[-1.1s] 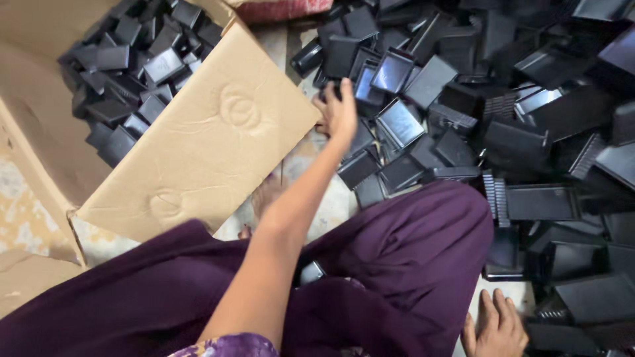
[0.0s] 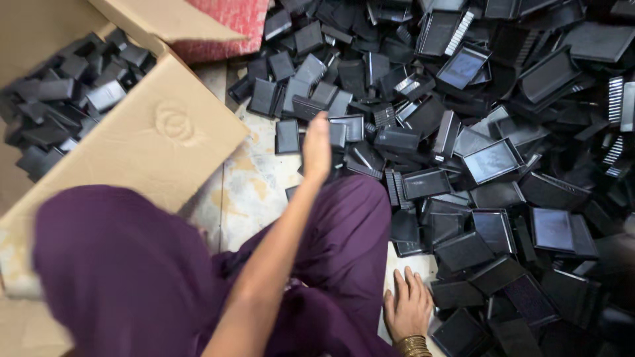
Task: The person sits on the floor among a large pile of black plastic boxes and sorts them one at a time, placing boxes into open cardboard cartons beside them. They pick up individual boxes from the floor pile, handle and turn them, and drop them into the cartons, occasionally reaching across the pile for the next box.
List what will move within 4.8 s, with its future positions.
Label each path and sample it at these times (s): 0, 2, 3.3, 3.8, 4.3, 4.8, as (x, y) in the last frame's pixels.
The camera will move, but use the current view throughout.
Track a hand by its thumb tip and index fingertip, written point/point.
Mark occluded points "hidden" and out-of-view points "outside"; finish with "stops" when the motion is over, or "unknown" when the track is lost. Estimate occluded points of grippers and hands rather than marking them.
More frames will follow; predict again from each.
black plastic box piece: hidden hidden hidden (299, 200) (304, 204) (309, 208)
left hand: (322, 119)/(326, 112) (454, 24)/outside (230, 236)/(260, 226) (292, 222)/(287, 157) (355, 211)/(358, 196) (318, 205)/(332, 200)
right hand: (388, 293)/(399, 271) (396, 278)/(410, 286) (395, 116)/(417, 83) (299, 208)/(303, 186) (374, 317)/(396, 305) (374, 317)/(393, 301)

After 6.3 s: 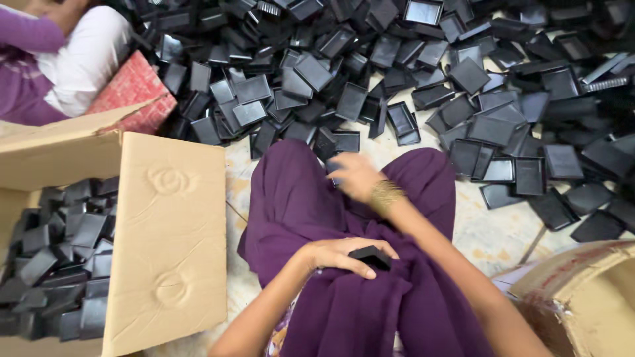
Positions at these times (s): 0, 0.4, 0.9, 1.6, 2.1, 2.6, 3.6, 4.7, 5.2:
black plastic box piece: (370, 258) (352, 255) (382, 286) (365, 207) (390, 190) (390, 190) (390, 190) (390, 190) hidden
left hand: (371, 279)/(393, 260) (364, 275)/(380, 254) (387, 305)/(385, 277) (360, 201)/(369, 194) (264, 128)/(264, 121) (225, 43)/(199, 48) (320, 64)/(316, 56) (387, 50)/(373, 44) (255, 135)/(226, 151)
right hand: (344, 186)/(334, 175) (381, 132)/(386, 123) (287, 211)/(274, 202) (377, 135)/(381, 115) (409, 168)/(401, 160) (404, 190)/(402, 181) (415, 194)/(407, 183) (407, 179)/(404, 174) (399, 179)/(397, 172)

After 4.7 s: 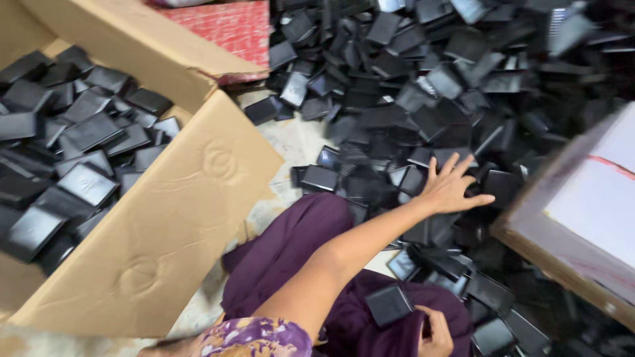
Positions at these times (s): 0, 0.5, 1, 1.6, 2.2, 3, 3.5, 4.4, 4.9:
left hand: (487, 198)/(475, 178) (314, 165)/(276, 155) (406, 170)/(365, 155) (585, 279)/(583, 256) (282, 98)/(250, 90) (450, 165)/(437, 136) (419, 245)/(432, 228) (317, 352)/(330, 337) (328, 280)/(338, 277)
right hand: (417, 316)/(418, 310) (414, 315)/(417, 308) (413, 314)/(416, 305) (419, 332)/(420, 317) (416, 326)/(417, 316) (410, 316)/(413, 308) (423, 322)/(421, 312) (418, 233)/(428, 211) (419, 290)/(442, 283)

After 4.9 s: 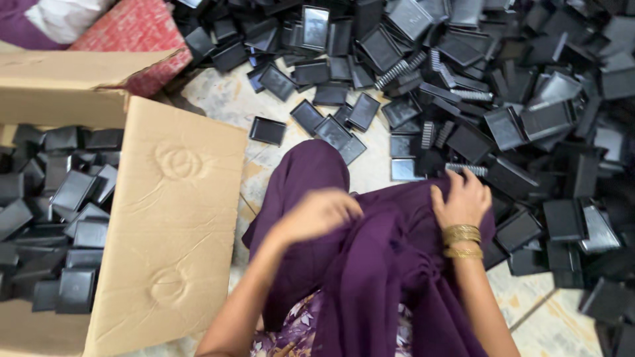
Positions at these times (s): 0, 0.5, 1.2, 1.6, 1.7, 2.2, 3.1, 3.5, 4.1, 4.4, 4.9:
open cardboard carton of black boxes: (89, 203) (89, 203) (89, 203) (89, 203) (89, 203) (89, 203) (89, 203) (89, 203) (89, 203) (89, 203) (19, 245)
black plastic box piece: hidden hidden (355, 104) (344, 108) (340, 115) (340, 127) (340, 124) (333, 129) (331, 128) hidden hidden
black plastic box half: hidden hidden (378, 176) (378, 176) (378, 176) (378, 176) (375, 171) (464, 192) (454, 209) (446, 207) (446, 207)
left hand: (336, 216)/(345, 210) (297, 99)/(274, 104) (350, 120)/(353, 89) (346, 119)/(342, 108) (345, 120)/(344, 116) (343, 134)/(341, 129) (344, 135)/(342, 127) (350, 131)/(342, 124) (353, 129)/(352, 126) (371, 135)/(367, 138) (192, 130)/(147, 123)
right hand: (431, 187)/(451, 170) (432, 179)/(438, 175) (430, 181)/(433, 176) (430, 181)/(433, 177) (430, 182)/(433, 177) (433, 190)/(434, 184) (365, 189)/(375, 178) (443, 223)/(455, 222) (442, 230)/(445, 225) (412, 219)/(439, 203) (442, 213)/(467, 200)

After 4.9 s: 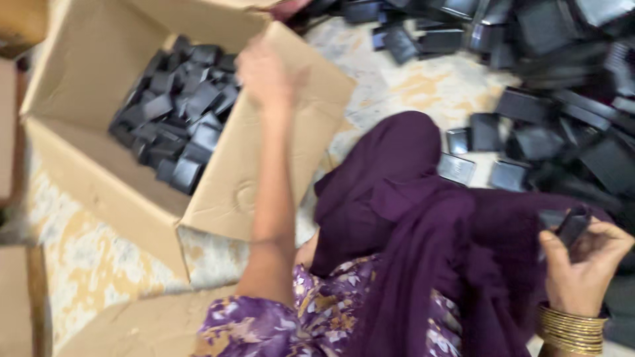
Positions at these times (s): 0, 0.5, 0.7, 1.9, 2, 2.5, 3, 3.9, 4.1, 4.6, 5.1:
open cardboard carton of black boxes: (169, 119) (237, 125) (252, 138) (260, 123) stops
black plastic box half: (551, 222) (551, 222) (551, 222) (484, 183) (484, 186) (481, 183) (486, 189) hidden hidden hidden hidden
black plastic box half: (573, 226) (613, 272) (564, 235) (527, 186) (508, 183) (496, 186) (489, 193) hidden hidden hidden hidden
left hand: (308, 70)/(275, 53) (296, 122)/(274, 117) (324, 139)/(303, 135) (483, 165)/(507, 146) (484, 167)/(507, 147) (475, 170)/(502, 149) (483, 176)/(495, 169) (239, 107)/(258, 77) (253, 118)/(274, 90) (442, 249)/(446, 245) (427, 242)/(432, 250)
right hand: (542, 237)/(584, 234) (580, 272)/(633, 274) (535, 245)/(580, 242) (495, 212)/(541, 190) (484, 209)/(534, 180) (470, 211)/(519, 179) (480, 215)/(508, 195) (465, 232)/(496, 199) (477, 242)/(482, 215) (486, 243)/(475, 233) unknown

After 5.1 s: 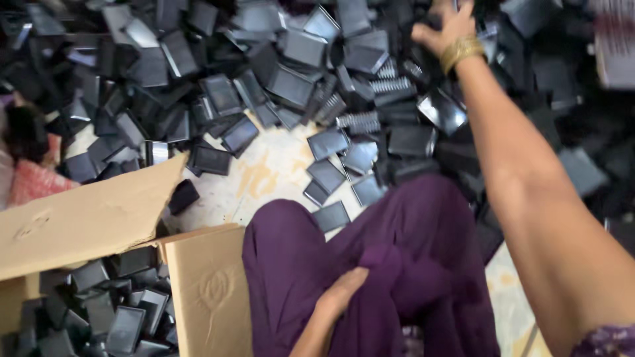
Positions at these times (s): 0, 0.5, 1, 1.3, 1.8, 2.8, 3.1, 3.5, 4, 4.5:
black plastic box half with ribbed edge: hidden (391, 145) (432, 211) (441, 223) (423, 197) (354, 213) (355, 214) (353, 218) stops
glossy black plastic box half: hidden hidden hidden (362, 199) (326, 204) (341, 215) (345, 221) stops
left hand: (368, 277)/(378, 277) (380, 282)/(384, 276) (358, 242)/(359, 233) (373, 210)/(355, 190) (354, 202)/(350, 197) (317, 210)/(329, 179) (325, 212)/(336, 179) (325, 216)/(337, 186) (330, 211)/(341, 188) (321, 208)/(341, 186)

